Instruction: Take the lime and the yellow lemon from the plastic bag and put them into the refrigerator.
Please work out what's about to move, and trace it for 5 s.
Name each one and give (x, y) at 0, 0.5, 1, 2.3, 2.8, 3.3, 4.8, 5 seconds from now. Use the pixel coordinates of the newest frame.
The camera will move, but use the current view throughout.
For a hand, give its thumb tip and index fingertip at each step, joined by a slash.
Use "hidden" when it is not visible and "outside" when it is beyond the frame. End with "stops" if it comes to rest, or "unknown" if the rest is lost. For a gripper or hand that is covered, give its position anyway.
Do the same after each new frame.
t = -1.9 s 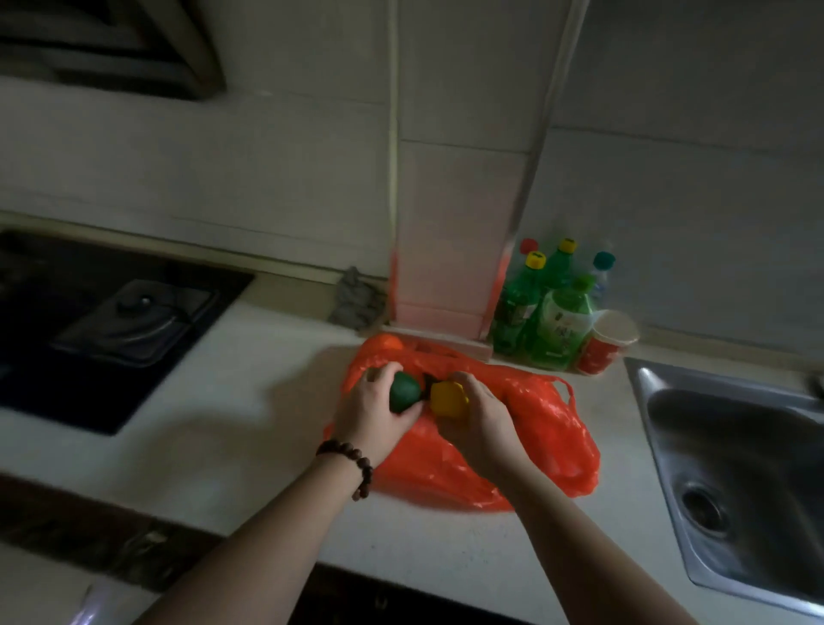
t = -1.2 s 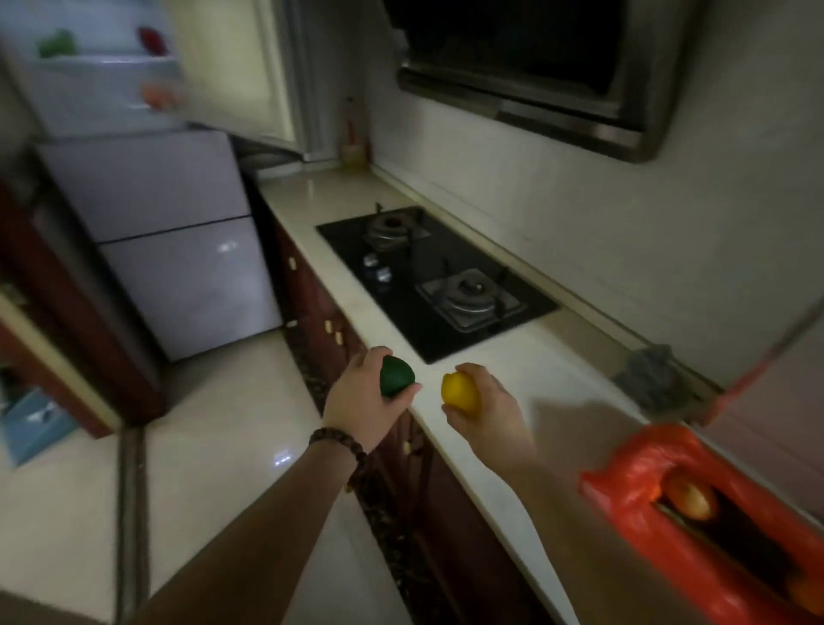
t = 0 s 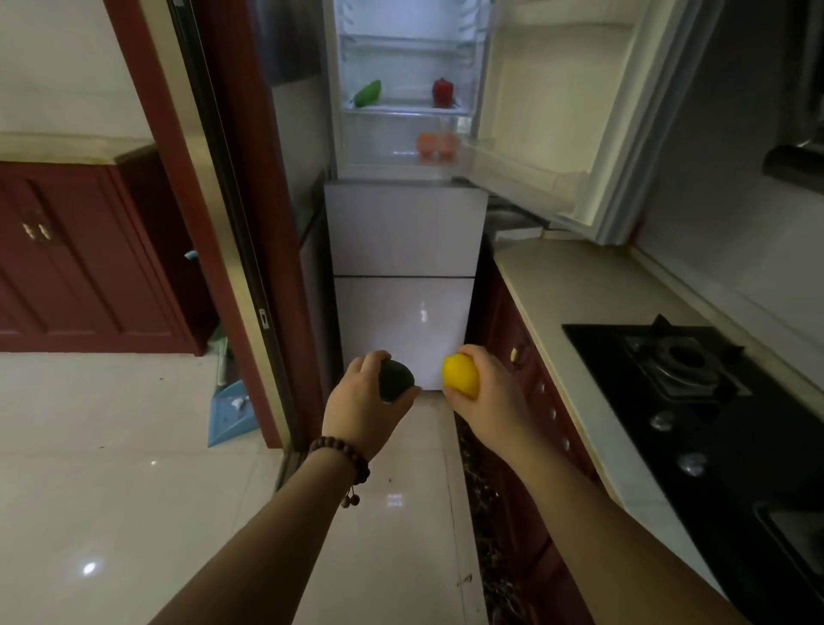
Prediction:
dark green lime: (394, 380) (409, 267) (384, 215) (412, 118) (412, 153) (407, 148) stops
yellow lemon: (461, 375) (459, 253) (419, 206) (432, 103) (434, 139) (433, 148) stops
left hand: (417, 384)/(388, 348) (431, 256)/(407, 237) (396, 204)/(379, 189) (412, 115)/(415, 103) (410, 143)/(415, 138) (413, 131)/(415, 128) (468, 164)/(473, 148) (504, 192)/(513, 171)
right hand: (443, 384)/(458, 346) (447, 258)/(454, 233) (409, 210)/(416, 189) (425, 108)/(429, 95) (434, 138)/(433, 132) (428, 128)/(429, 127) (478, 170)/(489, 163) (516, 200)/(531, 187)

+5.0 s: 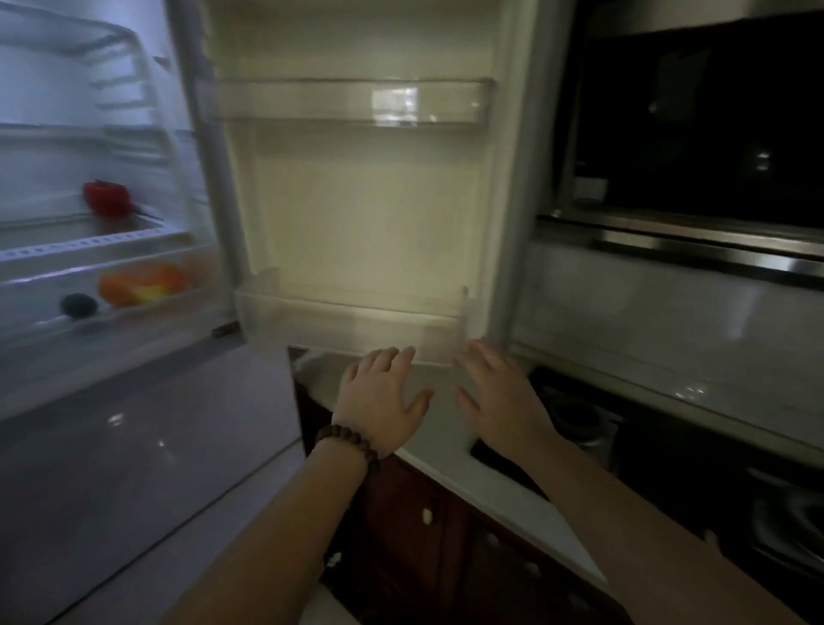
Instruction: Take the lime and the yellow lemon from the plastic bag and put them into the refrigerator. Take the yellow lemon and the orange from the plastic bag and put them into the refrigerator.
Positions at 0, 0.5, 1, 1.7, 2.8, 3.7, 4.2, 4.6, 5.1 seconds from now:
left hand: (433, 381)/(412, 336) outside unknown
right hand: (454, 384)/(454, 351) outside unknown

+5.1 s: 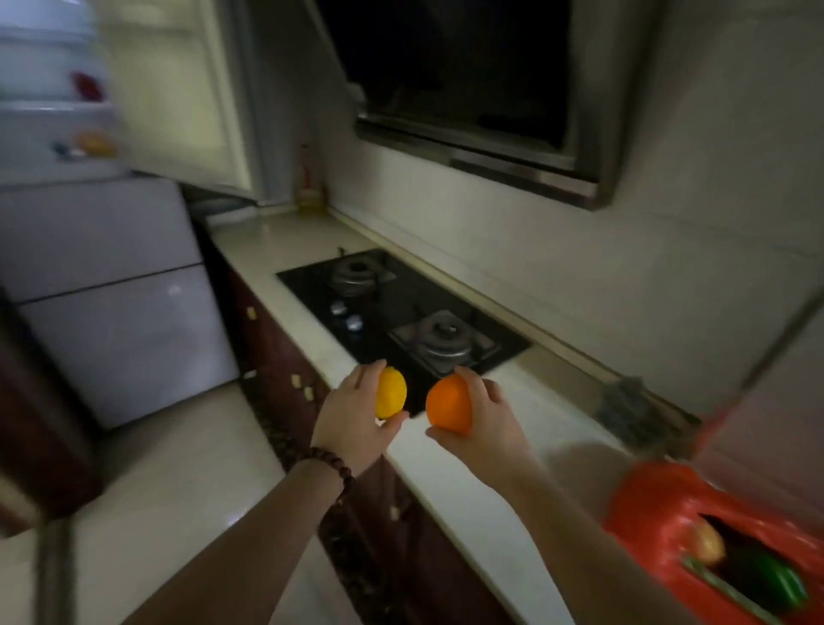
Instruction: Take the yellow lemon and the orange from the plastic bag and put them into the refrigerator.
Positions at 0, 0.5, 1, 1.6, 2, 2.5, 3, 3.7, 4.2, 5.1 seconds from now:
yellow lemon: (389, 392) (81, 391) (41, 295) (35, 223) (0, 182) outside (8, 100) (29, 132) (40, 148) (40, 148)
orange: (451, 403) (165, 382) (118, 284) (99, 216) (56, 171) (42, 99) (53, 105) (66, 137) stops
left hand: (410, 408)/(384, 355) (105, 398)/(56, 356) (62, 297)/(21, 269) (56, 224)/(19, 201) (19, 182)/outside outside (15, 106)/(11, 90) (24, 133)/(32, 123) (34, 136)/(37, 126) (53, 102)/(52, 87)
right hand: (425, 426)/(459, 361) (131, 411)/(158, 335) (95, 297)/(111, 249) (84, 226)/(92, 190) (42, 182)/(52, 151) (28, 109)/(38, 78) (54, 113)/(41, 92) (73, 140)/(60, 130) (72, 133)/(55, 122) (59, 99)/(66, 92)

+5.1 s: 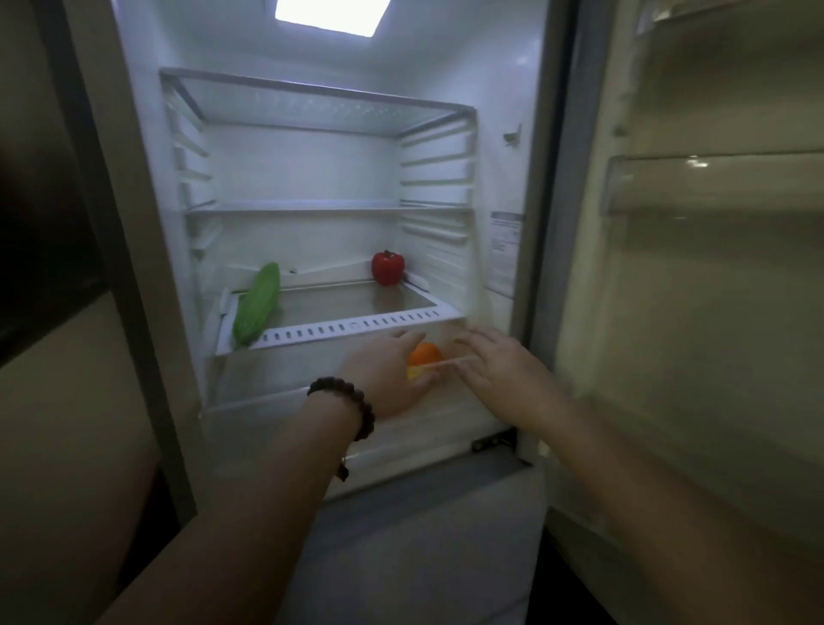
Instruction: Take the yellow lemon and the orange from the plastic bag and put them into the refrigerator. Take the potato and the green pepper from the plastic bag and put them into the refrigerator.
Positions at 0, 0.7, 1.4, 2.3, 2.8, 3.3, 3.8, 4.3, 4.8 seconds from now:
left hand: (439, 368)/(427, 324) outside unknown
right hand: (452, 360)/(452, 335) outside unknown

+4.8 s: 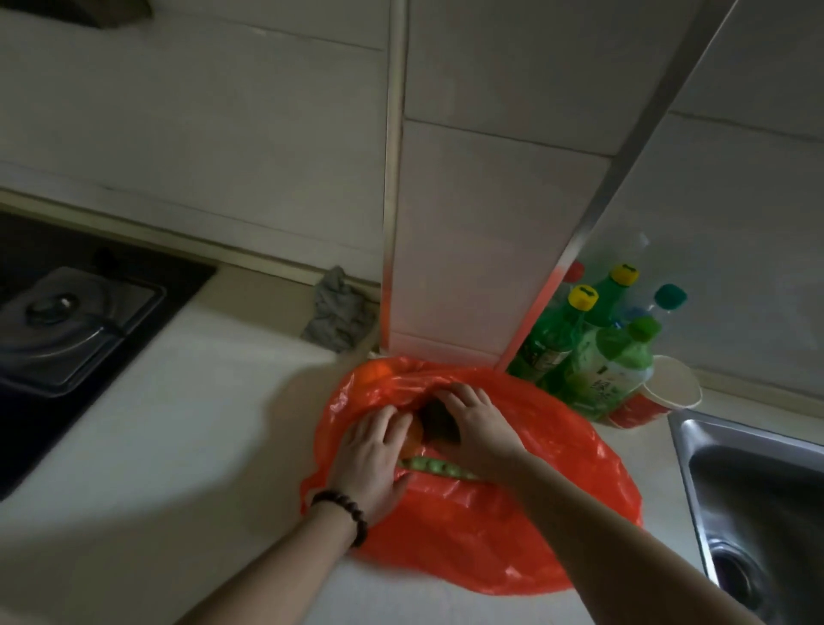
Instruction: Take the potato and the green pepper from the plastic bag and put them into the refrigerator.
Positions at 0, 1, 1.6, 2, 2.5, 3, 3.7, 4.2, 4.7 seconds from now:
yellow-brown potato: (407, 437) (349, 434) outside hidden hidden hidden hidden hidden hidden
green bell pepper: (440, 420) (444, 423) outside hidden hidden hidden hidden hidden hidden
left hand: (416, 470)/(409, 412) (387, 462)/(331, 410) outside unknown
right hand: (427, 437)/(432, 381) (424, 469)/(444, 372) outside unknown

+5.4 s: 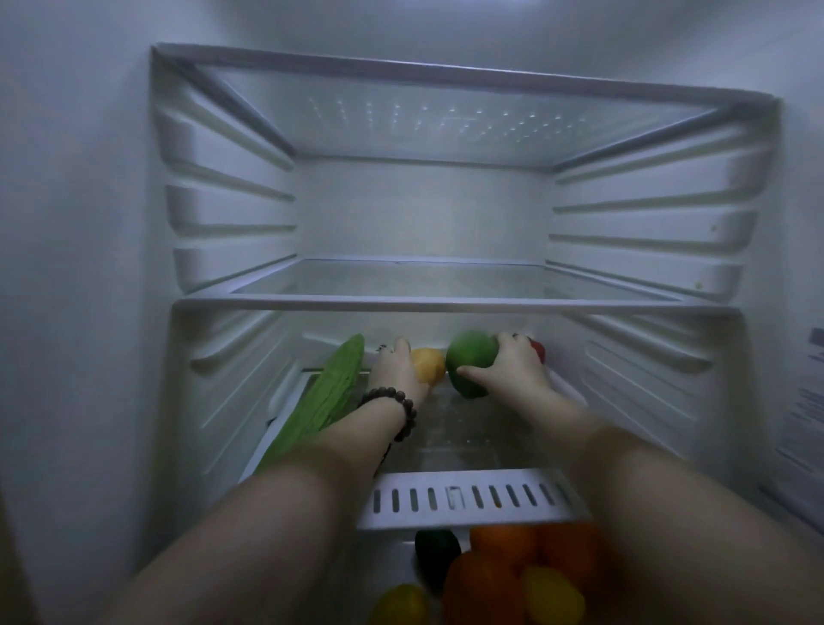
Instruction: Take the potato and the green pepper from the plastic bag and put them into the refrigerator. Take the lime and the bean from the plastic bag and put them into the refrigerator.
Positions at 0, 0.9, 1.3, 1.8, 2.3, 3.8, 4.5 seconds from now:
left hand: (426, 379)/(408, 350) (433, 387)/(400, 333) (432, 576)/(380, 445) unknown
right hand: (459, 368)/(492, 340) (467, 380)/(492, 334) (491, 547)/(529, 452) unknown

